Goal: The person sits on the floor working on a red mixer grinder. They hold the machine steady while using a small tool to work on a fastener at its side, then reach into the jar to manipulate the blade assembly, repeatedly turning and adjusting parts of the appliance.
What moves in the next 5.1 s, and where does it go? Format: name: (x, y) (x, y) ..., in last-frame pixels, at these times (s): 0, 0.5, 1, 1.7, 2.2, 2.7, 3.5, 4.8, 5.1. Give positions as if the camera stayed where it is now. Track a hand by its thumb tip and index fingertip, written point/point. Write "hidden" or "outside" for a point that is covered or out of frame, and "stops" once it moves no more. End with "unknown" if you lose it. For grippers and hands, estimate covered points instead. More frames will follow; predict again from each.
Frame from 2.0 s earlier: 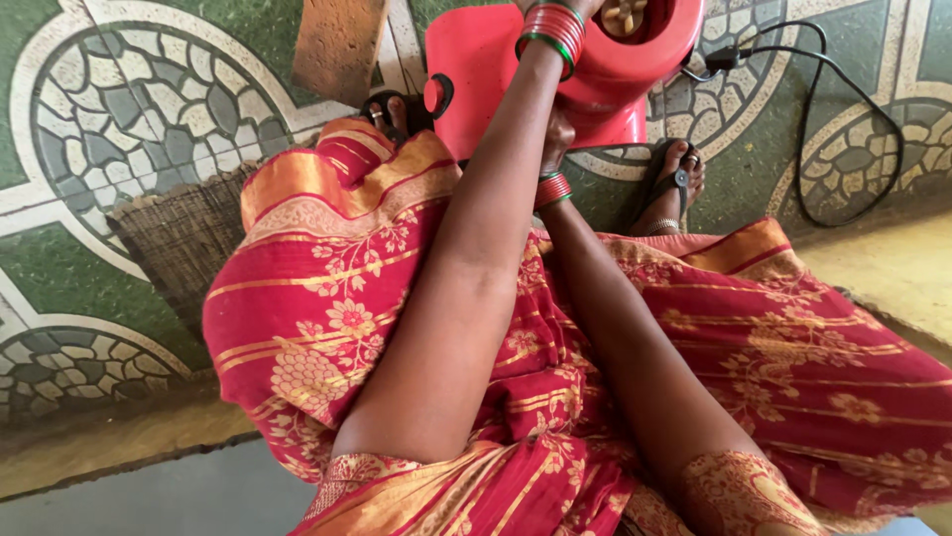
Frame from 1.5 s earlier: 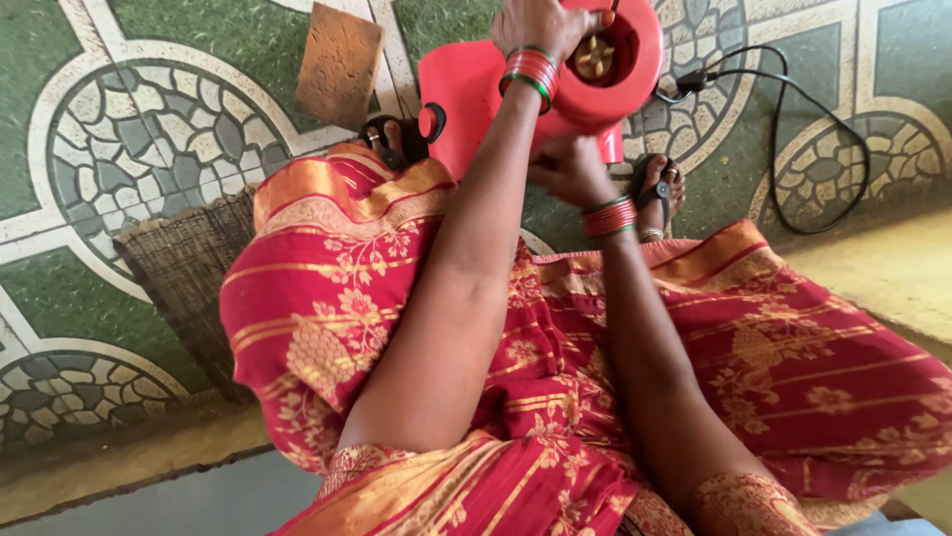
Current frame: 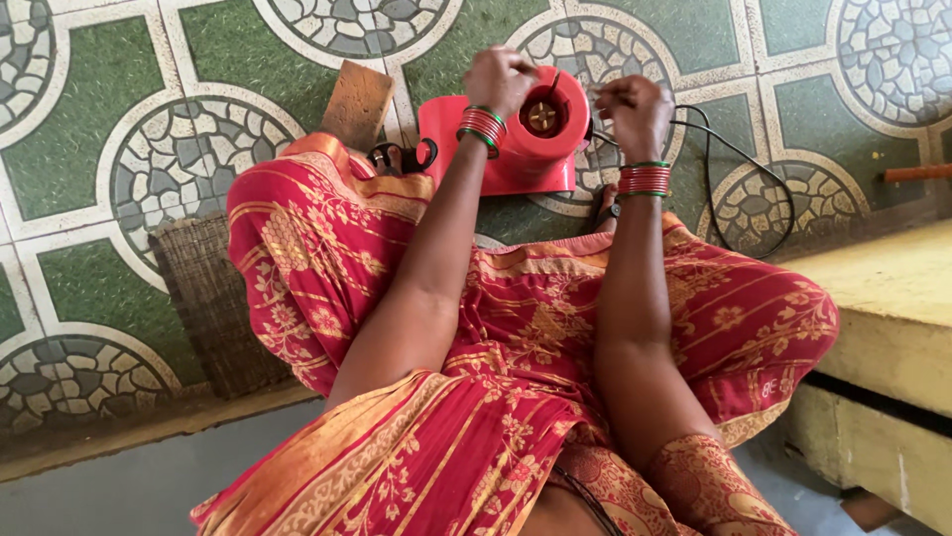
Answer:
red mixer grinder base: (513, 141) (507, 141) (508, 162) (476, 132) (472, 134) (475, 137) (471, 126) (478, 129) (480, 130)
small thin metal tool: (598, 92) (582, 76) hidden hidden (526, 139) (536, 188) (490, 180) (496, 185) (499, 184)
left hand: (555, 50)/(544, 52) (560, 91)/(479, 81) (530, 144)/(496, 120) (492, 125)/(504, 80) (467, 129)/(465, 85) (491, 151)/(468, 78) (457, 193)/(479, 96) (468, 194)/(492, 98) (468, 194)/(491, 99)
right hand: (596, 78)/(594, 69) (579, 45)/(576, 44) (567, 95)/(571, 110) (539, 163)/(544, 167) (525, 135)/(525, 127) (540, 211)/(542, 204) (489, 184)/(496, 179) (504, 193)/(504, 187) (508, 192)/(506, 187)

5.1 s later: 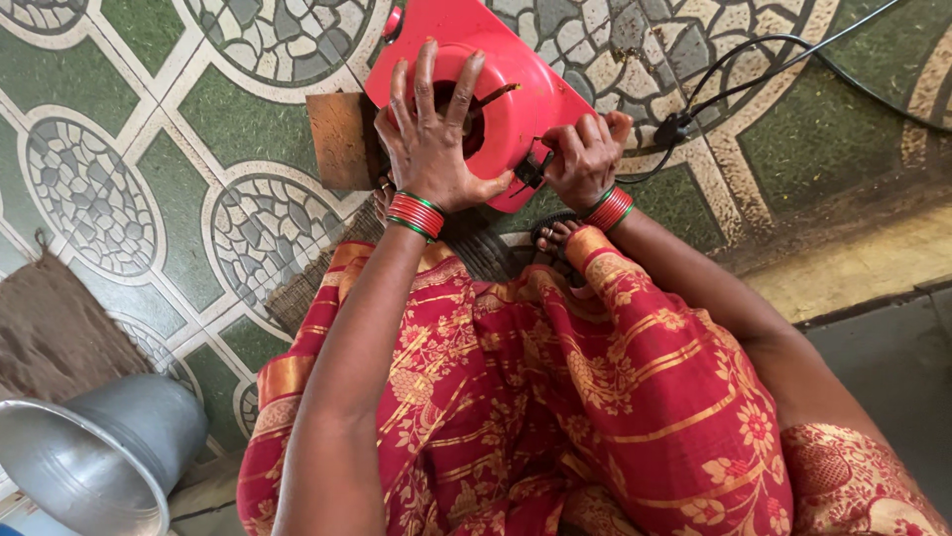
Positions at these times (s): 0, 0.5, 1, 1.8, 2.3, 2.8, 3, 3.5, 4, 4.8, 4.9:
small thin metal tool: (543, 140) (545, 135) (544, 124) (540, 107) (553, 123) (539, 145) (539, 137) (541, 141) (542, 145) (538, 115) (539, 113)
right hand: (560, 144)/(553, 142) (562, 138)/(560, 138) (556, 127)/(562, 130) (547, 107)/(556, 112) (560, 123)/(573, 124) (549, 144)/(557, 138) (546, 136)/(552, 129) (561, 136)/(557, 139) (548, 144)/(554, 134) (544, 117)/(555, 119) (548, 116)/(554, 118)

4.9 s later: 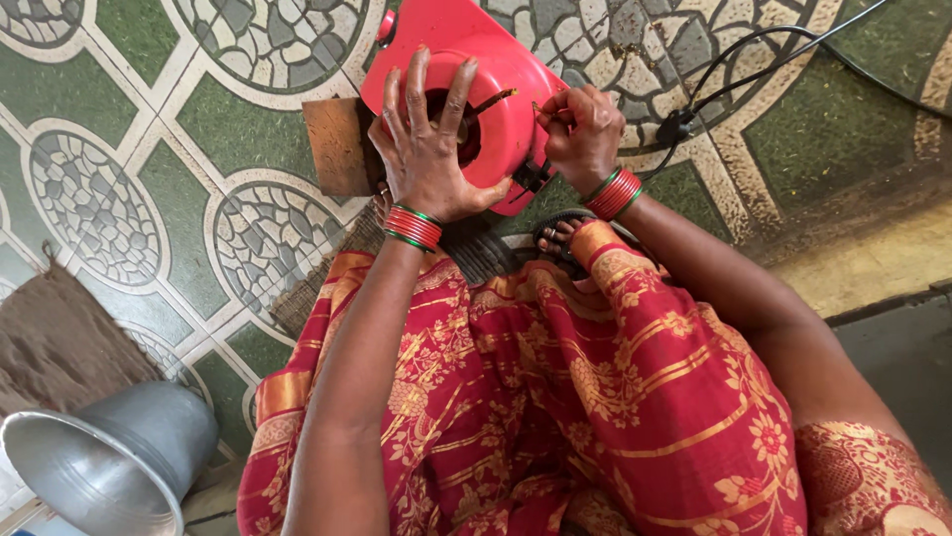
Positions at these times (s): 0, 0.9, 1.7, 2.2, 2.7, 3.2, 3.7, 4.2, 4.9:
small thin metal tool: (538, 112) (547, 120) (549, 116) (551, 114) (536, 98) (539, 104) (534, 105) (540, 136) hidden
right hand: (548, 114)/(554, 116) (558, 127)/(566, 124) (546, 136)/(543, 137) (561, 109)/(564, 105) (544, 102)/(553, 99) (546, 107)/(553, 107) (536, 111)/(545, 113) (556, 138)/(554, 131) (543, 143)/(542, 141)

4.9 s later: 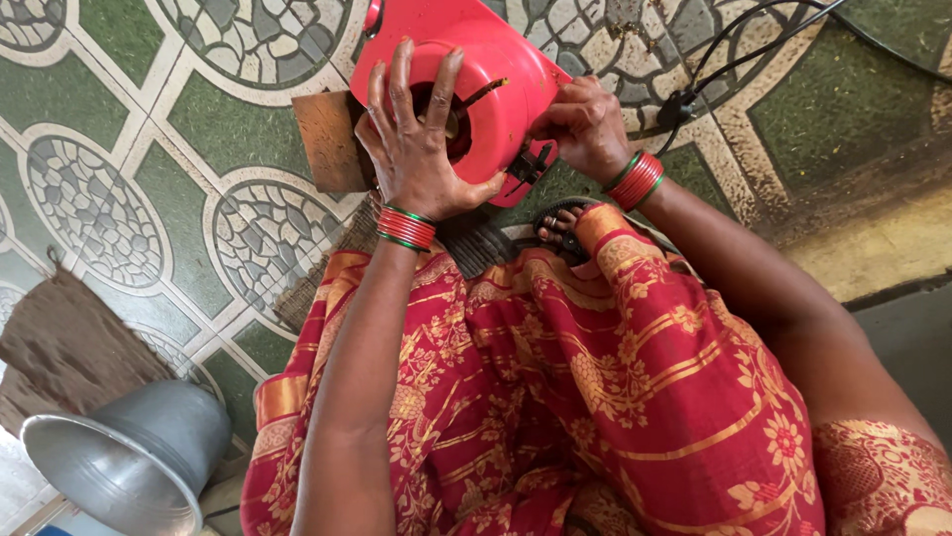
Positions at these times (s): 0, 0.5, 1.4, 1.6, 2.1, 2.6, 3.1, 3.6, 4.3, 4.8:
small thin metal tool: hidden hidden (528, 83) (511, 76) (502, 68) (495, 68) (528, 62) (507, 67) (517, 75) (492, 55)
left hand: (496, 176)/(454, 53) (498, 177)/(455, 52) (517, 175)/(416, 51) (503, 166)/(414, 57) (502, 159)/(421, 51) (496, 157)/(416, 51) (503, 159)/(418, 50) (505, 160)/(424, 52) stops
right hand: (541, 129)/(540, 127) (547, 128)/(538, 127) (537, 85)/(538, 75) (523, 74)/(527, 66) (518, 56)/(515, 60) (512, 68)/(515, 70) (543, 71)/(551, 68) (517, 69)/(524, 69) (536, 82)/(536, 77) (511, 47)/(511, 50)

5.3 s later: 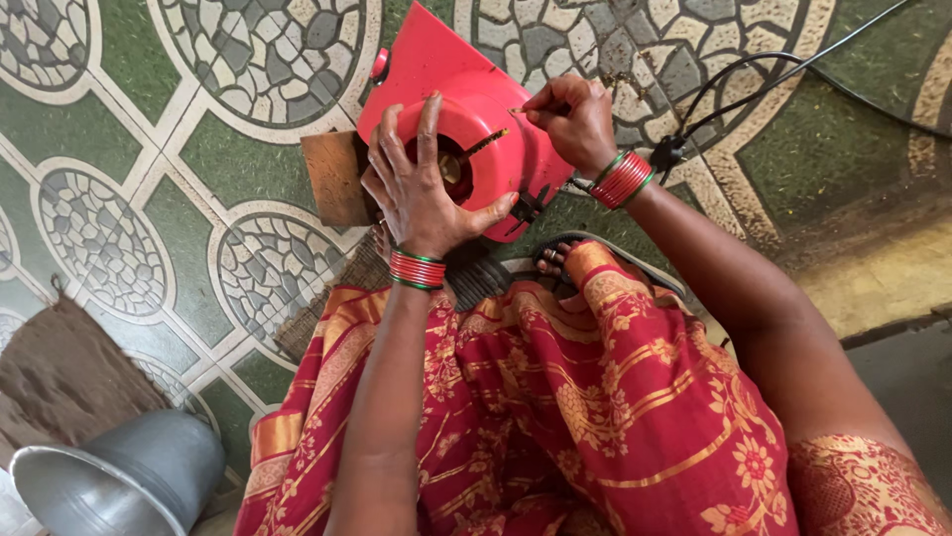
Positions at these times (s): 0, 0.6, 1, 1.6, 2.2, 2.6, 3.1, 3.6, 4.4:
red mixer grinder base: (464, 127) (464, 127) (461, 128) (463, 129) (495, 124) stops
small thin metal tool: (519, 110) (485, 91) (478, 76) hidden hidden (566, 152) (543, 172) stops
left hand: (512, 195)/(433, 95) (509, 195)/(430, 94) (503, 196)/(424, 99) (418, 183)/(421, 173) (444, 159)/(434, 99) (491, 182)/(404, 108) (521, 180)/(423, 102) stops
right hand: (533, 114)/(534, 108) (505, 83)/(498, 83) (488, 77)/(491, 78) (549, 77)/(556, 84) (580, 167)/(583, 167) (576, 155)/(584, 152) (560, 175)/(562, 172) (554, 173)/(556, 172) (557, 182)/(550, 167)

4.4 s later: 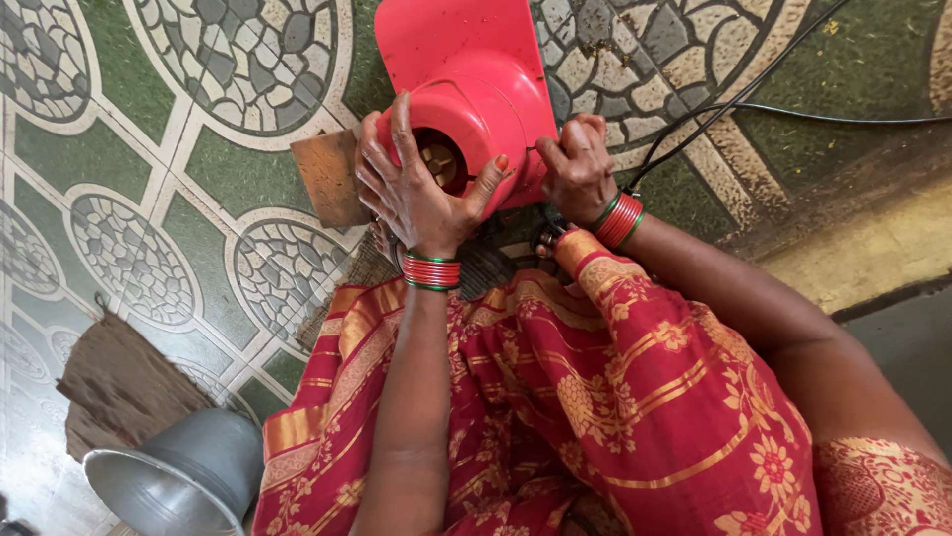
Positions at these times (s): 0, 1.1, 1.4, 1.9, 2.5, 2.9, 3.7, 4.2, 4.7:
small thin metal tool: (534, 147) (511, 104) (508, 99) (508, 98) (499, 90) (525, 112) (497, 88) (523, 87) (522, 104)
right hand: (551, 160)/(541, 146) (529, 114)/(535, 113) (526, 110)/(528, 108) (524, 97)/(529, 101) (518, 85)/(520, 91) (536, 115)/(545, 118) (520, 82)/(518, 79) (535, 90)/(540, 86) (530, 107)/(539, 105)

